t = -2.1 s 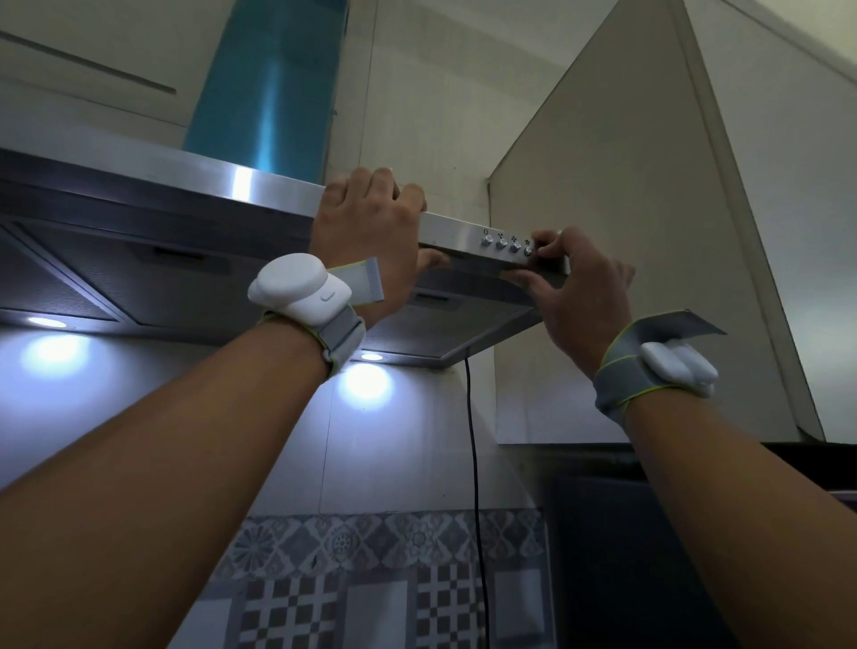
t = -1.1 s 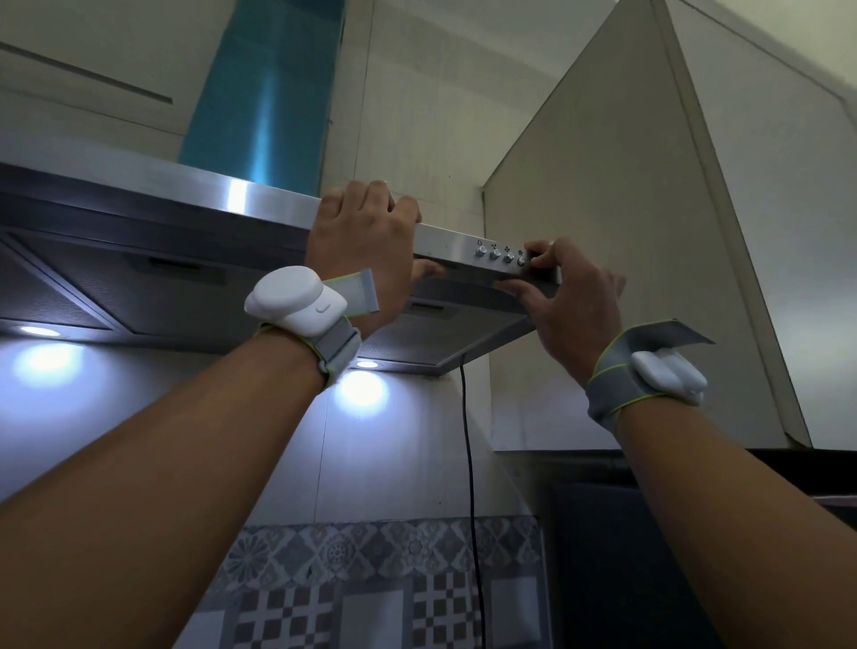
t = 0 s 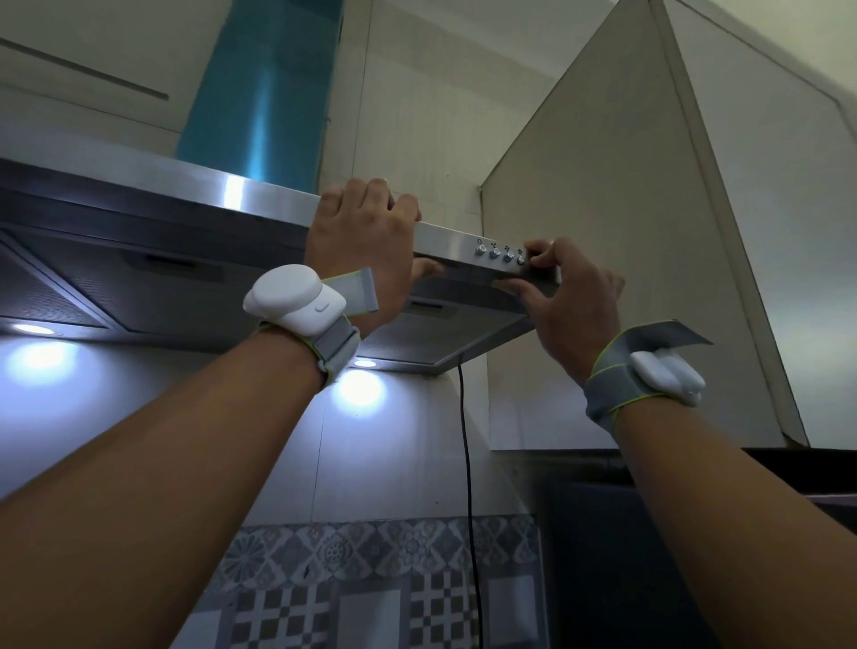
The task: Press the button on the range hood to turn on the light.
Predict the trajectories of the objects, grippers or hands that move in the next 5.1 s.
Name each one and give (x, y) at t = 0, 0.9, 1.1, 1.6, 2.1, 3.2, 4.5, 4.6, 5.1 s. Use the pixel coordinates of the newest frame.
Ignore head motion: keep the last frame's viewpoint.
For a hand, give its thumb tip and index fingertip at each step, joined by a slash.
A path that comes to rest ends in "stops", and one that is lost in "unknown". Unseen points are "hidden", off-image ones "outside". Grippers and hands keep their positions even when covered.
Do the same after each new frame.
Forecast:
right hand: (498, 276)/(529, 262) (500, 276)/(527, 262) (502, 275)/(527, 259) (479, 281)/(517, 250) (454, 266)/(479, 246) (459, 266)/(478, 239) (458, 265)/(478, 244) stops

